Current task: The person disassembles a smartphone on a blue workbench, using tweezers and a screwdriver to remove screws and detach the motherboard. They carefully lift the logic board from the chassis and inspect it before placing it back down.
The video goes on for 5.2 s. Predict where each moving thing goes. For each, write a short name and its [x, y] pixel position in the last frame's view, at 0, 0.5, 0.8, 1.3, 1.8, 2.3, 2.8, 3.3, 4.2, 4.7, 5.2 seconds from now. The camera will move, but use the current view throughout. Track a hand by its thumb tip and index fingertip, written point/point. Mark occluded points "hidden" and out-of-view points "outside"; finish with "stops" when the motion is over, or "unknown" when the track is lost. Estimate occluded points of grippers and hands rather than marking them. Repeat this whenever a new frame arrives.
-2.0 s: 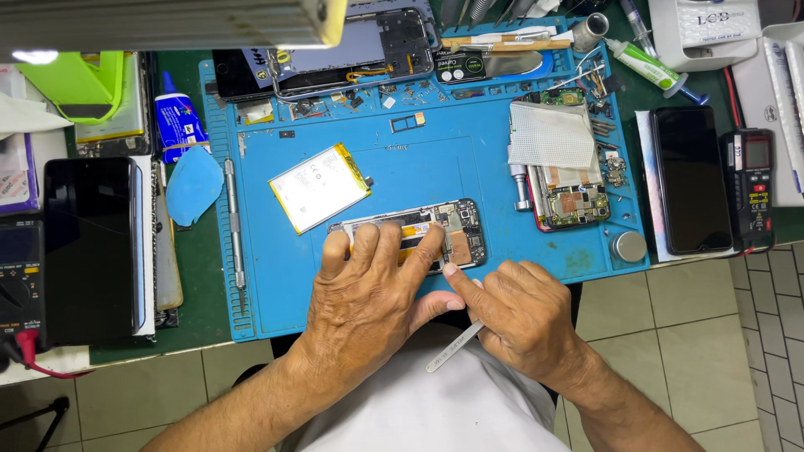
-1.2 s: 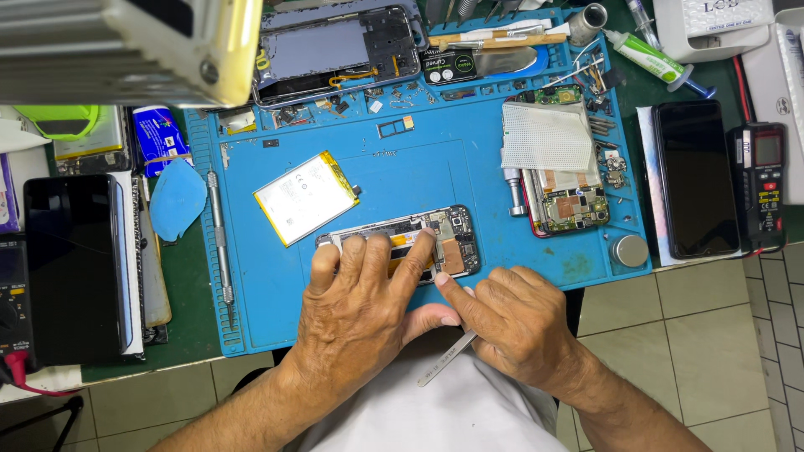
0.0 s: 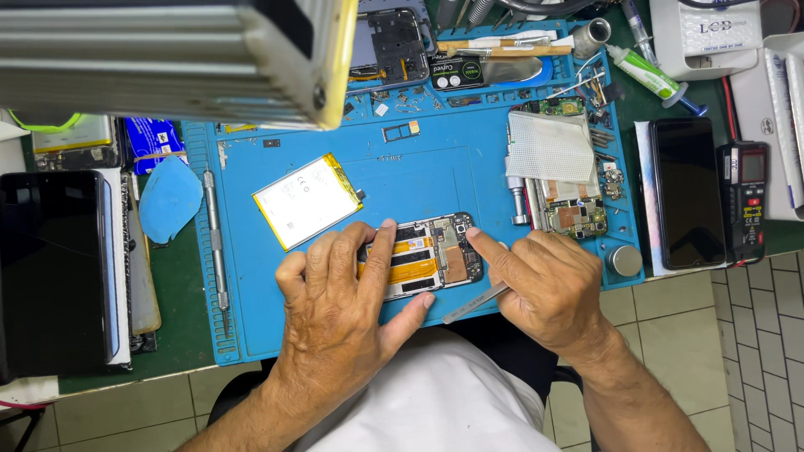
metal tweezers: [477, 301] [466, 301] [469, 302] [472, 299] [473, 303] [472, 309] [471, 302] [470, 302] [453, 371] [450, 376] [525, 347]
left hand: [427, 294]/[387, 226] [428, 291]/[388, 227] [443, 302]/[406, 238] [494, 324]/[452, 233] [498, 313]/[454, 232] [494, 310]/[455, 234] [490, 301]/[455, 233] [493, 297]/[456, 231] [425, 374]/[432, 360] [419, 386]/[423, 374] [506, 420]/[502, 393]
right hand: [506, 241]/[475, 231] [503, 244]/[471, 228] [506, 244]/[469, 230] [509, 247]/[474, 228] [503, 246]/[473, 229] [495, 255]/[471, 233] [500, 249]/[472, 231] [515, 253]/[473, 232] [465, 374]/[463, 352] [467, 368]/[461, 356] [519, 357]/[509, 340]

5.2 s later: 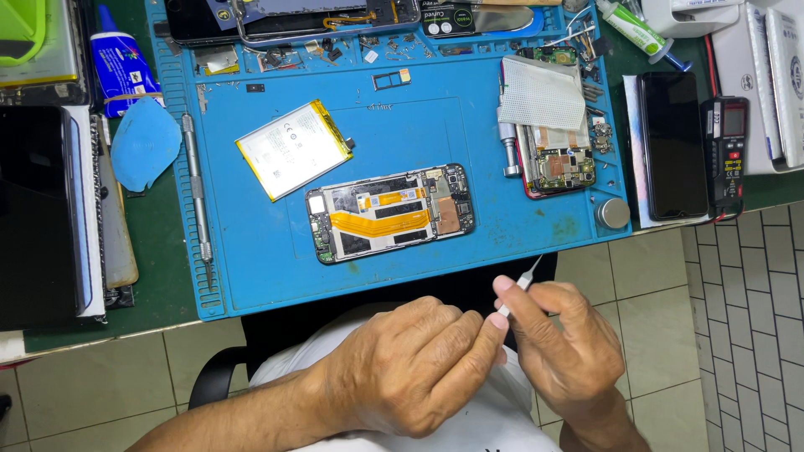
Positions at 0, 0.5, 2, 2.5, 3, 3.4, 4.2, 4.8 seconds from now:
metal tweezers: [519, 289] [526, 266] [483, 242] [483, 241] [508, 294] [437, 277] [234, 176] [378, 252]
left hand: [505, 348]/[500, 320] [480, 348]/[486, 288] [429, 216]/[452, 210] [432, 227]/[446, 199] [489, 340]/[486, 300] [431, 310]/[429, 308] [243, 231]/[244, 210] [366, 292]/[359, 293]
right hand: [513, 301]/[504, 281] [533, 258]/[523, 229] [498, 261]/[490, 230] [498, 259]/[491, 234] [515, 296]/[517, 282] [481, 252]/[484, 224] [467, 234]/[466, 228] [479, 273]/[475, 255]

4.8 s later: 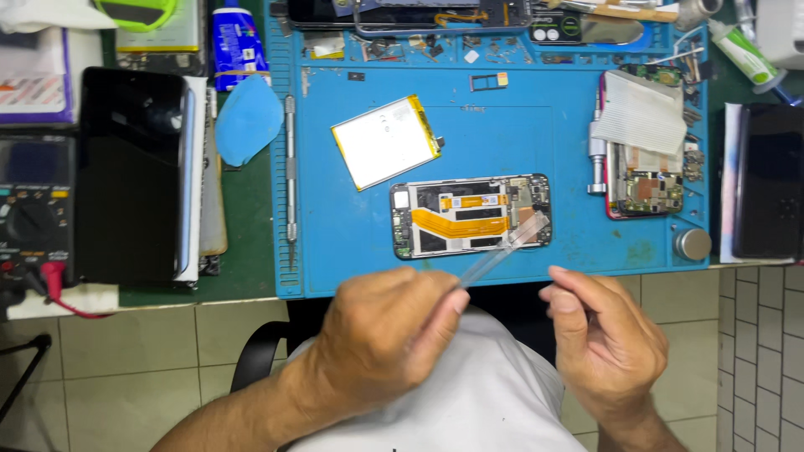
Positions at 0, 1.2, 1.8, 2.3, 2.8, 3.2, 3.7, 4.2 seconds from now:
metal tweezers: [487, 261] [545, 138] [515, 137] stops
white phone battery with yellow edges: [386, 142] [386, 142] [395, 138] [388, 132] [395, 125] [410, 127] stops
thin silver screwdriver: hidden hidden hidden hidden hidden [593, 308] [582, 293] [576, 282]
left hand: [462, 298]/[453, 297] [502, 134]/[494, 135] [419, 187]/[390, 104] [376, 172]/[371, 119] [392, 156]/[387, 113] [546, 297]/[536, 292] [533, 297]/[518, 282] [537, 280]/[529, 258]
right hand: [562, 291]/[557, 272] outside outside outside unknown

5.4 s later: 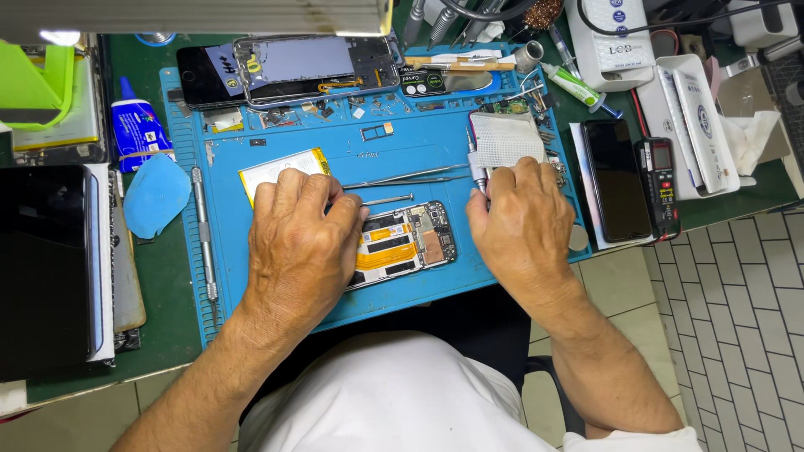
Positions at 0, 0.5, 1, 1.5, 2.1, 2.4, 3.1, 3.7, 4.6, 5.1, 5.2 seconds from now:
grey-handled precision screwdriver: [479, 177] [517, 217] [523, 221] [503, 236] [481, 253] [464, 251] [469, 249] [494, 237] [450, 144] [510, 189] [497, 214]
left hand: [360, 204]/[352, 208] [357, 206]/[345, 209] [415, 288]/[406, 255] [448, 303]/[434, 240] [446, 304]/[431, 249] [443, 302]/[432, 242] [444, 304]/[431, 240] [447, 307]/[432, 241] [421, 218]/[387, 152] [418, 223]/[382, 153] [395, 208]/[366, 154]
right hand: [475, 193]/[499, 199] [534, 229]/[549, 232] [506, 235]/[521, 191] [473, 251]/[503, 200] [456, 267]/[480, 234] [459, 260]/[450, 228] [467, 257]/[458, 232] [480, 244]/[478, 228] [430, 137]/[439, 138] [497, 182]/[506, 173] [489, 206]/[500, 200]

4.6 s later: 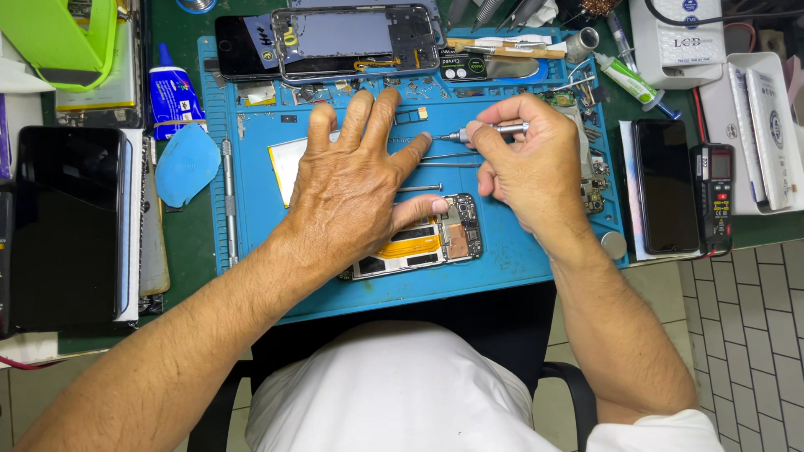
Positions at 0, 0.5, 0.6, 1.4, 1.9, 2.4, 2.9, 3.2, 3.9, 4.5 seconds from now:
thin silver screwdriver: [417, 188] [417, 188] [417, 188] [417, 188] [417, 188] [417, 188] [440, 193] [473, 205] hidden hidden
grey-handled precision screwdriver: [487, 132] [548, 185] [531, 211] [520, 211] stops
left hand: [450, 208]/[420, 136] [447, 213]/[415, 136] [424, 195]/[398, 136] [411, 244]/[404, 229] [365, 176]/[357, 178] [401, 169]/[381, 177] [413, 182]/[382, 192] [451, 189]/[429, 180] [389, 263]/[419, 252] [399, 262]/[416, 262]
right hand: [467, 123]/[477, 125] [535, 177]/[546, 167] [523, 201]/[536, 196] [517, 234]/[515, 222] [471, 164]/[466, 154] [488, 189]/[486, 175] [443, 194]/[444, 178] [482, 205]/[480, 203] [483, 265]/[491, 239] [463, 263]/[474, 233]

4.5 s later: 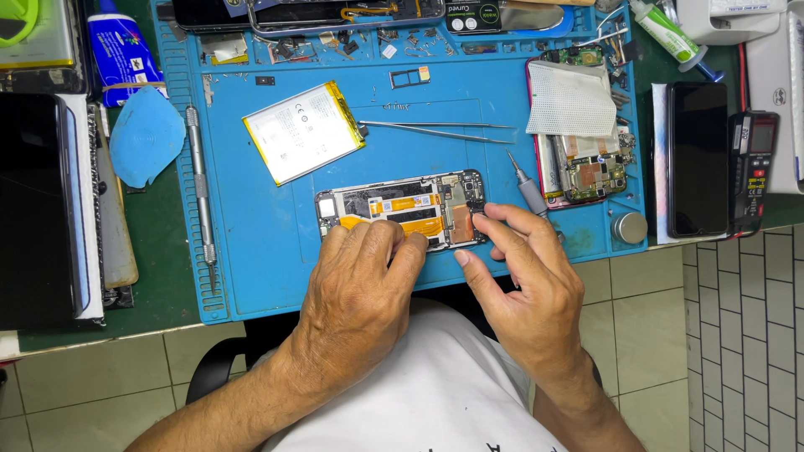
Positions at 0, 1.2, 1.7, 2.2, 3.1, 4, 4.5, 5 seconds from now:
left hand: [390, 253]/[410, 253] [380, 246]/[394, 227] [375, 247]/[391, 228] [373, 246]/[391, 227] [377, 250]/[403, 232] [395, 248]/[421, 236] stops
right hand: [463, 251]/[477, 218] [519, 226]/[478, 167] [582, 169]/[508, 155] [558, 162]/[492, 132] [532, 182]/[509, 164] [463, 252]/[488, 193] [461, 255]/[498, 197] [449, 248]/[497, 190]

